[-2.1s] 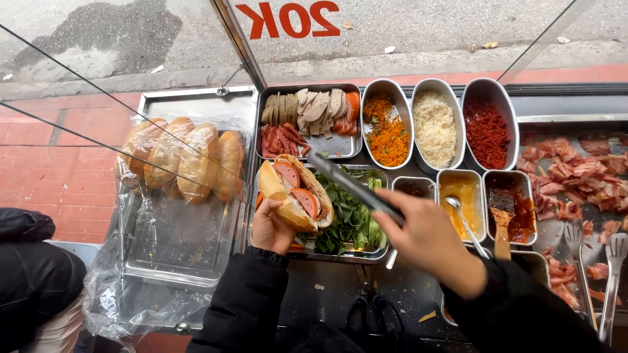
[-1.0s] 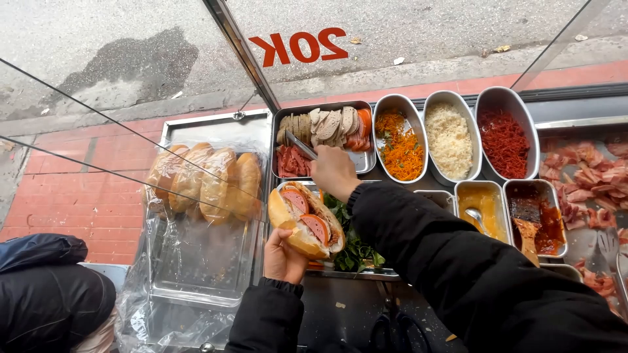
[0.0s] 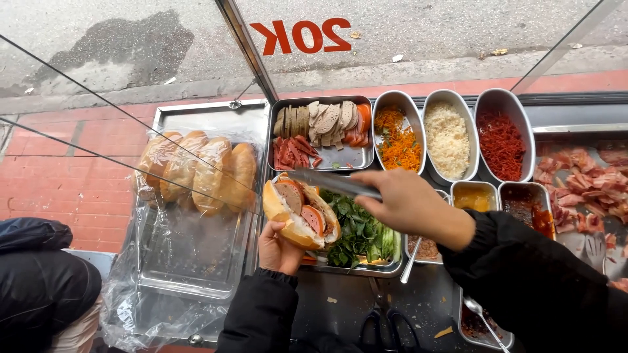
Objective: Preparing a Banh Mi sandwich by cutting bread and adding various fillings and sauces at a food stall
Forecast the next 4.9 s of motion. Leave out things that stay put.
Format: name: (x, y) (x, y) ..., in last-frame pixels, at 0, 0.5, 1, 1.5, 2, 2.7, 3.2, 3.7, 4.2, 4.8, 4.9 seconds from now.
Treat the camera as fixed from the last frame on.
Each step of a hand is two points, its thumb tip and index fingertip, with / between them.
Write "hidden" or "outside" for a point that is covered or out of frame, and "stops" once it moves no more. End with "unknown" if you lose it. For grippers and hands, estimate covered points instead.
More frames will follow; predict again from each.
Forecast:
plain metal tongs: (339, 184) (309, 145) (305, 142) (311, 144) (309, 143) (365, 228) (354, 168) (339, 157) (334, 182) (336, 161) (332, 162)
brown pate slice: hidden hidden hidden hidden (288, 119) (300, 219) (301, 218) (304, 218) (296, 215) (304, 218) (303, 219)
right hand: (357, 202)/(347, 186) (309, 155)/(312, 147) (307, 151)/(313, 152) (308, 154)/(313, 149) (309, 155)/(311, 144) (397, 247)/(383, 222) (366, 189)/(364, 172) (346, 172)/(343, 156) (349, 203)/(342, 183) (345, 179)/(343, 164) (343, 175)/(341, 161)

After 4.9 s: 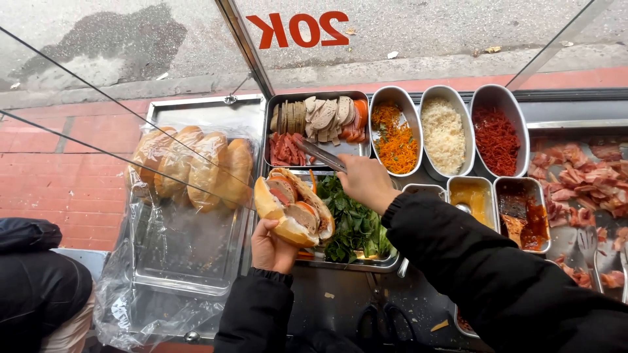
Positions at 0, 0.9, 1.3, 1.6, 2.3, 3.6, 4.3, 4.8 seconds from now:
open baguette sandwich: (293, 208) (293, 209) (293, 206) (293, 207) (300, 207) (307, 204) (305, 205) (305, 209)
plain metal tongs: (330, 159) (353, 169) (347, 212) (352, 167) (352, 164) (334, 201) (405, 142) (422, 147)
red sausage strips: hidden (310, 151) (285, 202) (286, 206) (296, 207) (305, 206) stops
left hand: (278, 215)/(285, 194) (278, 217)/(286, 194) (278, 217)/(285, 193) (277, 218)/(285, 193) (285, 215)/(292, 192) (298, 220)/(292, 187) (289, 218)/(294, 191) (291, 222)/(290, 192)
right hand: (341, 172)/(338, 158) (365, 187)/(362, 172) (374, 228)/(363, 208) (372, 191)/(368, 172) (366, 177)/(364, 160) (357, 231)/(350, 204) (411, 163)/(421, 147) (426, 162)/(431, 145)

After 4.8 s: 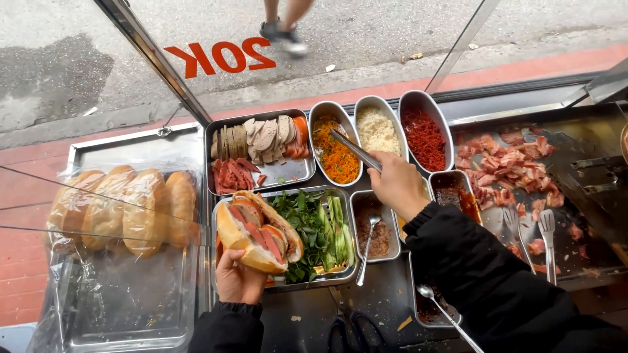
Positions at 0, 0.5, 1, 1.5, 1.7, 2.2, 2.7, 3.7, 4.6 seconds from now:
open baguette sandwich: (258, 232) (256, 233) (271, 228) (269, 222) (269, 222) (257, 224) stops
plain metal tongs: (362, 154) (355, 144) (366, 158) (305, 224) (309, 224) (323, 237) (318, 165) (304, 214) (393, 140)
red sausage strips: (254, 233) (252, 234) (269, 229) hidden hidden hidden hidden hidden hidden
pinch of orange shreds: hidden (321, 116) (332, 136) (257, 200) (249, 201) (255, 220) (259, 224) (266, 227) (264, 229)
left hand: (244, 250)/(241, 218) (243, 252)/(241, 220) (257, 243)/(254, 212) (262, 242)/(261, 212) (259, 245)/(255, 212) (244, 243)/(243, 209) (243, 245)/(248, 212) (248, 238)/(252, 209) (246, 245)/(249, 210)
right hand: (368, 168)/(370, 151) (363, 162)/(364, 147) (374, 174)/(376, 156) (326, 250)/(323, 220) (329, 249)/(325, 222) (347, 260)/(338, 229) (334, 165)/(330, 158) (332, 228)/(320, 208) (401, 164)/(401, 145)

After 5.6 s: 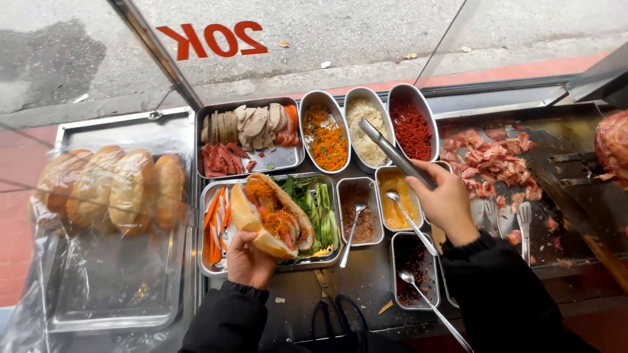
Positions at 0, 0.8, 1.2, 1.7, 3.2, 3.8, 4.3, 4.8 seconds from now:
open baguette sandwich: (271, 217) (306, 239) (299, 250) (330, 260) (334, 233) (369, 228) (360, 236) (375, 258)
plain metal tongs: (397, 155) (373, 272) (403, 305) (404, 267) (448, 146) (436, 255) (455, 297) (442, 286)
pinch of pale meat floss: hidden (303, 240) (299, 248) (333, 260) (340, 232) (385, 240) (369, 239) (394, 271)
pinch of red shreds: hidden hidden hidden hidden (417, 119) (374, 223) (367, 239) (381, 259)
left hand: (257, 236)/(253, 202) (296, 264)/(293, 223) (288, 281)/(281, 239) (316, 290)/(309, 246) (325, 248)/(318, 217) (361, 254)/(354, 219) (351, 263)/(344, 225) (363, 287)/(355, 243)
right hand: (408, 180)/(412, 163) (404, 303)/(395, 269) (438, 342)/(425, 302) (433, 301)/(423, 269) (460, 168)/(460, 151) (464, 290)/(457, 256) (492, 329)/(481, 292) (472, 317)/(463, 287)

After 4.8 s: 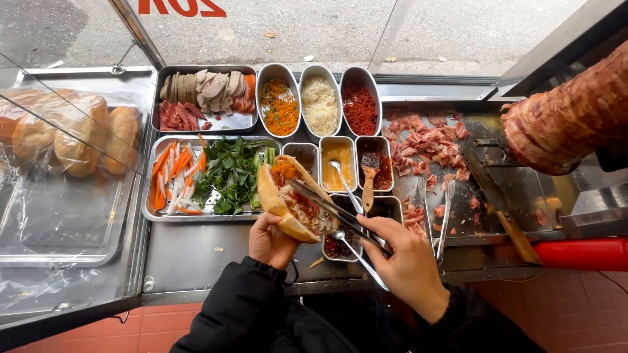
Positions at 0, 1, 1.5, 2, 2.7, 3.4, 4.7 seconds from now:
open baguette sandwich: (296, 199) (295, 208) (319, 201) (311, 203) (302, 208) (333, 195) (268, 225)
plain metal tongs: (341, 216) (462, 191) (383, 237) (385, 215) (441, 172) (449, 249) (438, 206)
pinch of pale meat floss: (312, 212) (304, 215) (316, 218) (327, 221) (320, 225) hidden hidden
pinch of red shreds: (302, 201) (296, 204) (308, 204) (320, 204) (310, 210) hidden hidden
shaved pink meat pieces: hidden (418, 158) (316, 187) (304, 192) (296, 200) (330, 188) (260, 217)
shaved pink meat pieces: hidden hidden hidden hidden hidden (357, 189) (275, 239)
left hand: (279, 219)/(283, 188) (279, 227)/(280, 195) (305, 220)/(310, 189) (296, 221)/(305, 193) (287, 221)/(298, 199) (318, 211)/(326, 185) (244, 232)/(261, 207)
right hand: (363, 241)/(359, 217) (442, 215)/(446, 201) (384, 254)/(384, 224) (388, 234)/(389, 207) (425, 193)/(433, 178) (446, 269)/(449, 240) (429, 224)/(442, 213)

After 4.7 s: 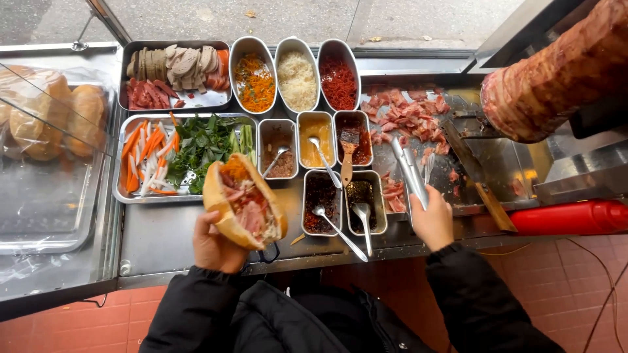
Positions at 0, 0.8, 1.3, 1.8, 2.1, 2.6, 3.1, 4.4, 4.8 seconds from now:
open baguette sandwich: (244, 202) (224, 211) (275, 211) (314, 206) (320, 200) (313, 205) (304, 199) hidden hidden
large metal spoon: (365, 224) (365, 224) (384, 217) (400, 209) (365, 212) (333, 176) (330, 215) hidden hidden
red squeeze bottle: (571, 218) (571, 218) (571, 218) (571, 218) (571, 218) (571, 218) (571, 218) (587, 215) (573, 237)
shaved pink meat pieces: (235, 194) (213, 205) (266, 203) (308, 198) hidden hidden hidden hidden hidden
shaved pink meat pieces: (252, 216) (231, 227) (281, 229) (322, 222) (322, 221) (323, 220) hidden hidden hidden
left hand: (219, 210)/(237, 185) (199, 224)/(214, 197) (251, 224)/(266, 198) (293, 218)/(311, 199) (299, 212)/(318, 191) (291, 219)/(311, 194) (284, 219)/(303, 191) unknown
right hand: (409, 197)/(423, 187) (375, 253)/(370, 243) (408, 223)/(398, 217) (438, 217)/(426, 212) (406, 206)/(392, 206) (363, 167)/(348, 169) (352, 221)/(342, 217) (597, 218)/(568, 204) (552, 238)/(538, 213)

